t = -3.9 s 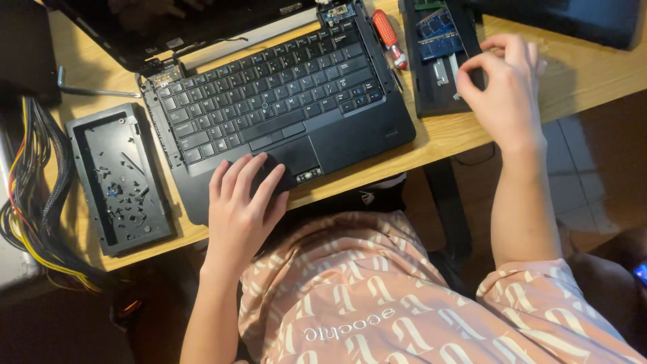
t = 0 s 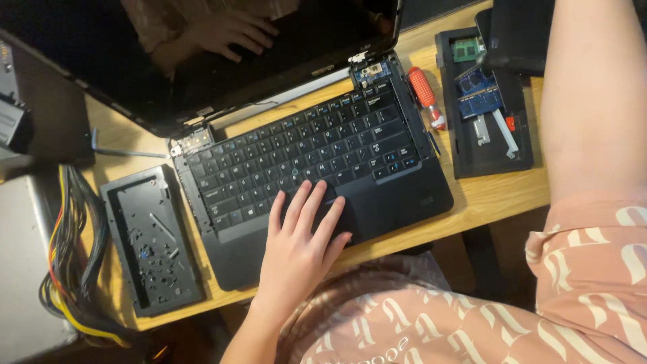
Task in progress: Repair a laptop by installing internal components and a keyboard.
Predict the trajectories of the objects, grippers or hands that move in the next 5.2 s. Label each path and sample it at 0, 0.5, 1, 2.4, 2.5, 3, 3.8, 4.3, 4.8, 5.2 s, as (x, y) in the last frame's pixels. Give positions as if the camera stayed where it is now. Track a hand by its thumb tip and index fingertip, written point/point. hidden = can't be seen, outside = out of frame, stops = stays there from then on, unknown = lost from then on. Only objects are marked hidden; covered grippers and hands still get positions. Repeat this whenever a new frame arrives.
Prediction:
thin red precision screwdriver: hidden hidden hidden (365, 183) (363, 183) (363, 184) (364, 189) (368, 193) (364, 201) (364, 202)
left hand: (348, 236)/(339, 200) (347, 237)/(341, 200) (339, 232)/(333, 204) (140, 285)/(133, 292) (125, 291)/(115, 293) (120, 293)/(104, 292) (133, 292)/(138, 284) (149, 276)/(142, 279) (151, 270)/(142, 271) (142, 265)/(132, 269)

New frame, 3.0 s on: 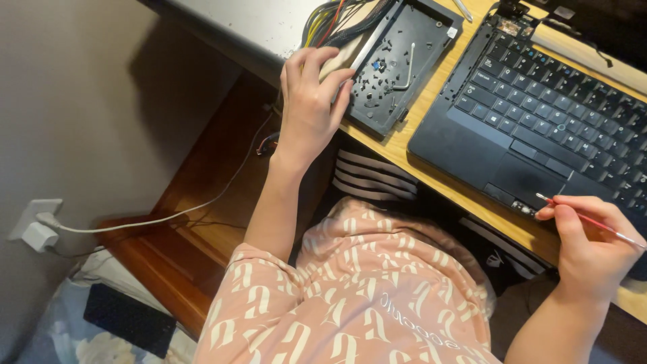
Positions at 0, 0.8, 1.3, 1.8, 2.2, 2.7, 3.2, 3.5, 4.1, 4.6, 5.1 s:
thin red precision screwdriver: (590, 221) (591, 225) (585, 231) (581, 233) (582, 233) (576, 236) (581, 228) (579, 231) (596, 232) (600, 234) (599, 229)
tiny black screw: hidden hidden hidden hidden hidden (501, 169) (509, 186) (510, 193) (526, 201) (536, 210) (534, 204)
left hand: (351, 85)/(349, 72) (344, 94)/(355, 94) (368, 97)/(365, 94) (366, 95)/(364, 89) (378, 85)/(375, 80) (490, 160)/(496, 174) (500, 178)/(506, 186) (507, 189)/(505, 194) (519, 202)/(522, 198) (527, 216)/(535, 205) (535, 218)/(549, 199)
right hand: (559, 205)/(560, 208) (560, 206)/(561, 207) (558, 211)/(558, 213) (551, 212)/(550, 212) (552, 213)/(552, 213) (543, 207)/(540, 203) (555, 202)/(546, 200) (548, 211)/(542, 205) (566, 218)/(553, 210) (567, 224)/(551, 215) (577, 222)/(560, 210)

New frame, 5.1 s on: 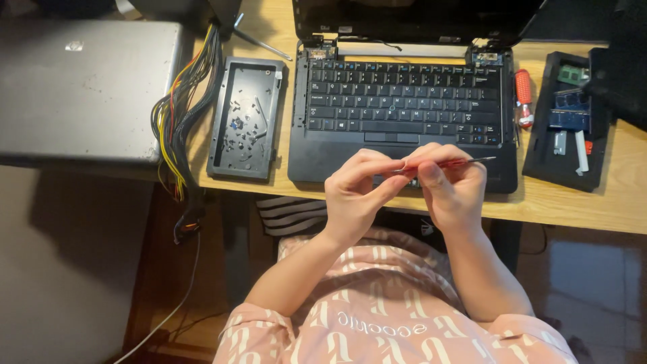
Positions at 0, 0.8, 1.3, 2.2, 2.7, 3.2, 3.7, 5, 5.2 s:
thin red precision screwdriver: (445, 165) (333, 39) (322, 47) (325, 36) hidden hidden hidden (315, 29) (312, 30)
left hand: (403, 181)/(399, 163) (360, 110)/(336, 75) (358, 111)/(335, 79) (317, 65)/(312, 60) (318, 27)/(310, 22) (316, 30)/(313, 27) (313, 29)/(307, 28) (315, 34)/(311, 31) (310, 34)/(310, 28)
right hand: (426, 169)/(417, 165) (340, 34)/(338, 42) (318, 34)/(323, 44) (313, 46)/(319, 47) (321, 49)/(318, 45) (321, 51)/(315, 44) (313, 51)/(306, 43) (318, 51)/(323, 43) (315, 51)/(314, 40)

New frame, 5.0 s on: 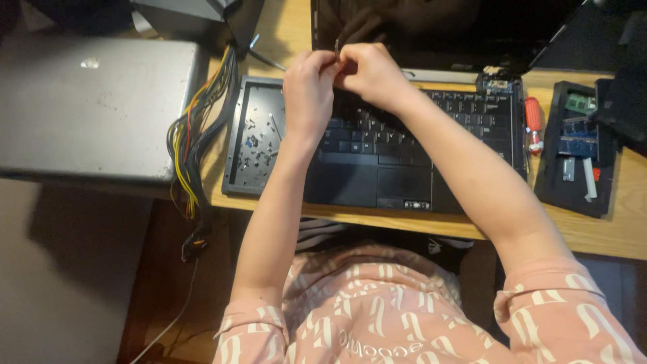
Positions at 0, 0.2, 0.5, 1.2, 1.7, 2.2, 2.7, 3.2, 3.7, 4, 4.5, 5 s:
thin red precision screwdriver: (337, 57) (334, 58) (335, 56) (334, 77) (325, 73) (349, 102) (398, 131) hidden hidden hidden (407, 273) hidden
left hand: (337, 62)/(333, 60) (332, 62)/(332, 56) (340, 58)/(328, 50) (338, 61)/(337, 60) (328, 60)/(328, 57) (340, 87)/(345, 86) (393, 154)/(402, 134) (424, 275)/(415, 262) (409, 243)/(414, 238) (407, 248)/(411, 238) (401, 270)/(406, 266) (415, 252)/(426, 259)
right hand: (337, 77)/(342, 69) (334, 77)/(334, 67) (338, 76)/(340, 75) (365, 232)/(352, 214) (405, 230)/(403, 214) (418, 257)/(420, 251) (422, 258)/(425, 248) (431, 237)/(435, 224) (405, 239)/(406, 231) (420, 253)/(418, 242) (415, 281)/(406, 275) (410, 274)/(404, 281)

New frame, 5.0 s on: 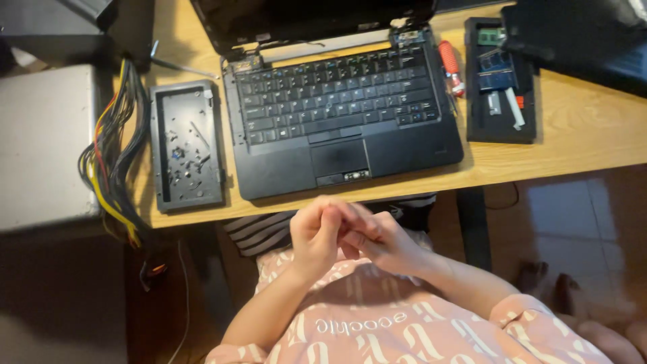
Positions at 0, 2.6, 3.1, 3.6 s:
left hand: (332, 215)/(351, 218) (162, 121)/(164, 122) (207, 127)/(202, 126) (299, 177)/(315, 186)
right hand: (348, 237)/(346, 245) (458, 142)/(448, 140) (445, 159)/(433, 150) (433, 158)/(423, 152)

